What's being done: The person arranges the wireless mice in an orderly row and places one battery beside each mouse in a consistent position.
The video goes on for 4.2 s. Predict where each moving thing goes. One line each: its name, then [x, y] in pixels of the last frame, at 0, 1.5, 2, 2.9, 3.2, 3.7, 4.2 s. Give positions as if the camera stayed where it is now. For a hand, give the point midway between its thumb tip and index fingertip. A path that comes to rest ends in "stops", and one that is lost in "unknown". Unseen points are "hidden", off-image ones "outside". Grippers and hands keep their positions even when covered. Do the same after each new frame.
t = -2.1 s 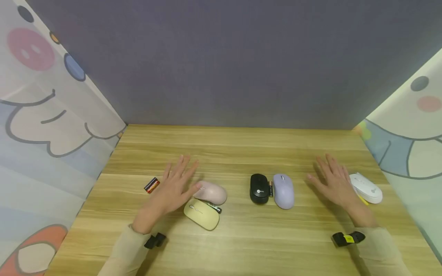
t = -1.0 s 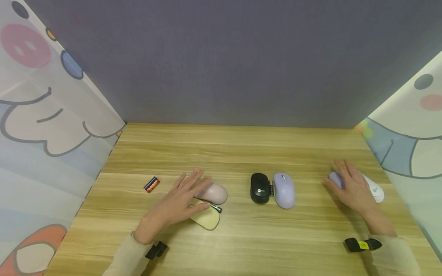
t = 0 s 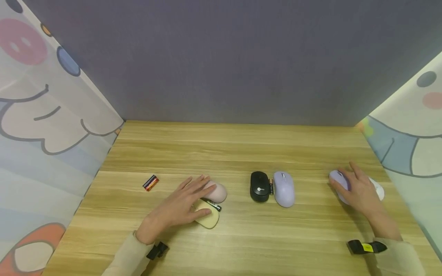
lavender wireless mouse: [341, 186] [334, 183] [334, 182] [331, 179] [327, 173] [320, 163] [315, 156]
right hand: [341, 177] [332, 177] [331, 178] [328, 174] [324, 166] [318, 155] [313, 148]

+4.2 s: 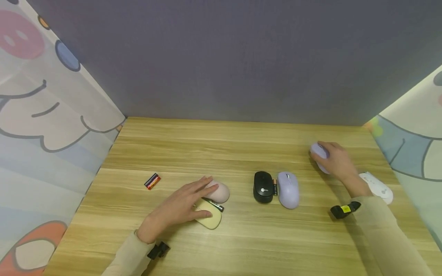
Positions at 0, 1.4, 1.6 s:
lavender wireless mouse: [321, 157] [303, 143] [300, 141]
right hand: [319, 149] [302, 133] [299, 131]

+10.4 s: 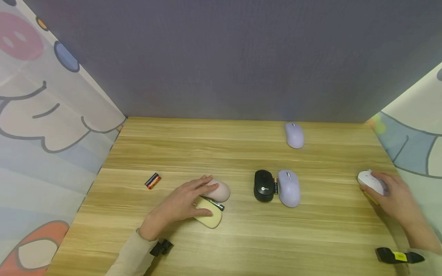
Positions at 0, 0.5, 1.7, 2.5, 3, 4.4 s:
white wireless mouse: [374, 185] [374, 184] [372, 181] [359, 174] [344, 165] [295, 145]
right hand: [375, 181] [375, 182] [374, 179] [363, 171] [348, 166] [297, 149]

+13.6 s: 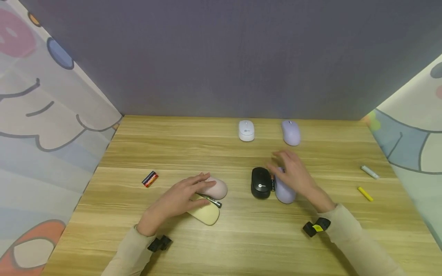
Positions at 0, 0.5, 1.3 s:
left hand: [210, 197] [210, 195] [207, 183]
right hand: [273, 161] [275, 172] [278, 176]

